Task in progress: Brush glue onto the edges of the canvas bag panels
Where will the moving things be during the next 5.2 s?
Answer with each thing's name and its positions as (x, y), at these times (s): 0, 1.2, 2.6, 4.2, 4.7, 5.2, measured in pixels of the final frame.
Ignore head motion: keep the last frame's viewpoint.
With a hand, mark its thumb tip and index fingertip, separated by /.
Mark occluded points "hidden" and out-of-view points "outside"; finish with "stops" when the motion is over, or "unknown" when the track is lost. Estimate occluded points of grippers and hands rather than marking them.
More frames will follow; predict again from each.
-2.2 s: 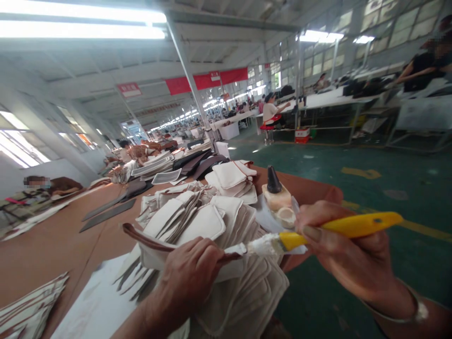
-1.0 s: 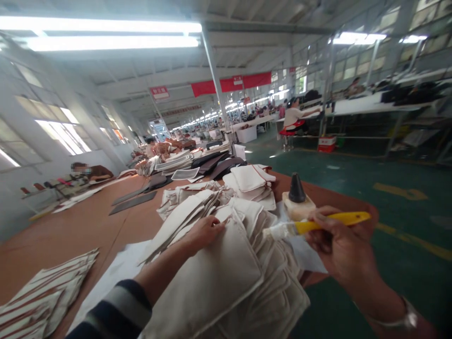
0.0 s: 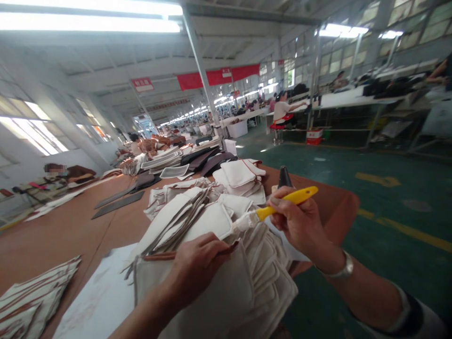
yellow-handled glue brush: (274, 208) hidden hidden hidden hidden (352, 227)
canvas bag panel with brown trim: (198, 292) (215, 280) outside hidden hidden hidden
canvas bag panel with brown trim: hidden hidden hidden (173, 216) (166, 217) (210, 282)
left hand: (227, 251)/(227, 254) (274, 265)/(256, 260) outside (171, 206)/(168, 207) (169, 197)/(169, 192) (218, 247)/(220, 245)

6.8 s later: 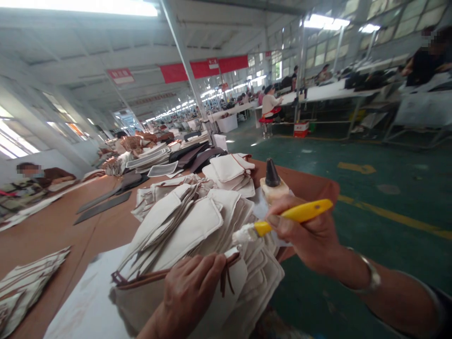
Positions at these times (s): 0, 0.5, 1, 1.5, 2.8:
yellow-handled glue brush: (281, 220) (311, 215) (344, 209) (309, 202) (274, 253)
canvas bag panel with brown trim: (180, 299) (223, 194) (186, 285) (232, 296) outside
left hand: (219, 269)/(227, 261) (172, 116)/(189, 148) (185, 230)/(184, 237) (241, 285)/(250, 256) (234, 308)/(234, 323)

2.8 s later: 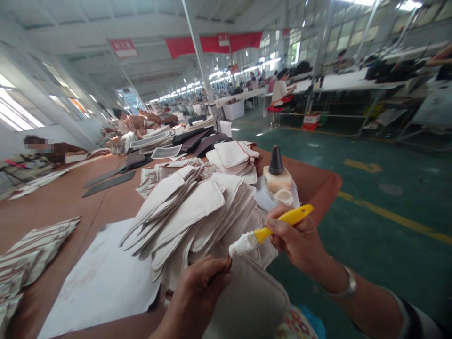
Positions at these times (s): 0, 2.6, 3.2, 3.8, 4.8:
yellow-handled glue brush: (272, 229) hidden hidden (268, 171) (290, 207)
canvas bag panel with brown trim: (161, 198) (166, 197) (160, 205) (195, 252) (200, 234)
left hand: (230, 273)/(229, 285) (165, 183)/(164, 180) (175, 173)/(180, 173) (197, 218)/(208, 213) unknown

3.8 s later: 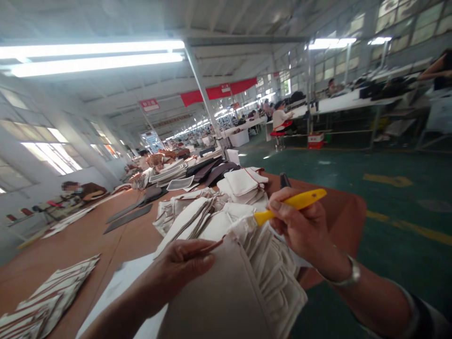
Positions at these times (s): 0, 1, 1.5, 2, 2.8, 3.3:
yellow-handled glue brush: (277, 210) (301, 248) (308, 235) (313, 226) (255, 213) (276, 217)
canvas bag panel with brown trim: (215, 297) (219, 275) (220, 266) (186, 291) (212, 306) (203, 315)
right hand: (276, 202)/(279, 207) (298, 239)/(297, 242) unknown

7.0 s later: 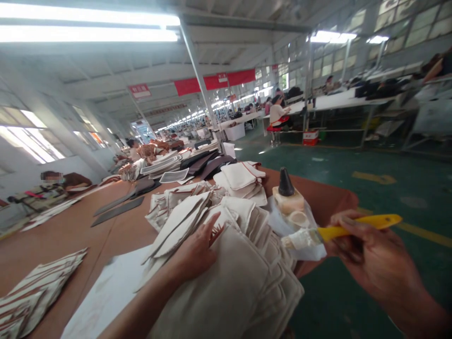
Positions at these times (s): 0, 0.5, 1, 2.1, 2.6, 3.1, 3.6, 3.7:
yellow-handled glue brush: (340, 230) (286, 211) (257, 199) (307, 213) (295, 210) (285, 208) (277, 206) (269, 208)
canvas bag panel with brown trim: (215, 287) (223, 283) (224, 283) (214, 304) (245, 177) (195, 283) (208, 288) (214, 286)
left hand: (210, 252)/(219, 215) (222, 239)/(221, 238) (226, 243)/(226, 241) (225, 252)/(229, 249) (136, 147)/(160, 158) (171, 239)/(170, 249) (209, 234)/(208, 239) (211, 236)/(210, 240)
right hand: (335, 216)/(336, 223) (284, 203)/(287, 207) (248, 196)/(251, 200) (289, 210)/(290, 217) unknown

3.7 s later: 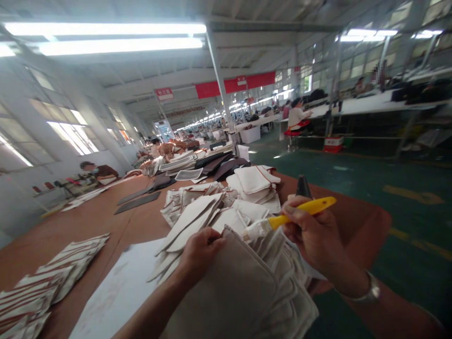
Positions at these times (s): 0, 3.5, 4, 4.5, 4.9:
yellow-handled glue brush: (288, 218) (334, 231) (350, 254) (404, 247) (356, 238)
canvas bag panel with brown trim: hidden hidden (179, 218) (212, 276) (213, 280)
right hand: (284, 207)/(288, 212) (327, 230)/(322, 230) (349, 258)/(340, 252) (396, 237)/(402, 247) (357, 226)/(361, 240)

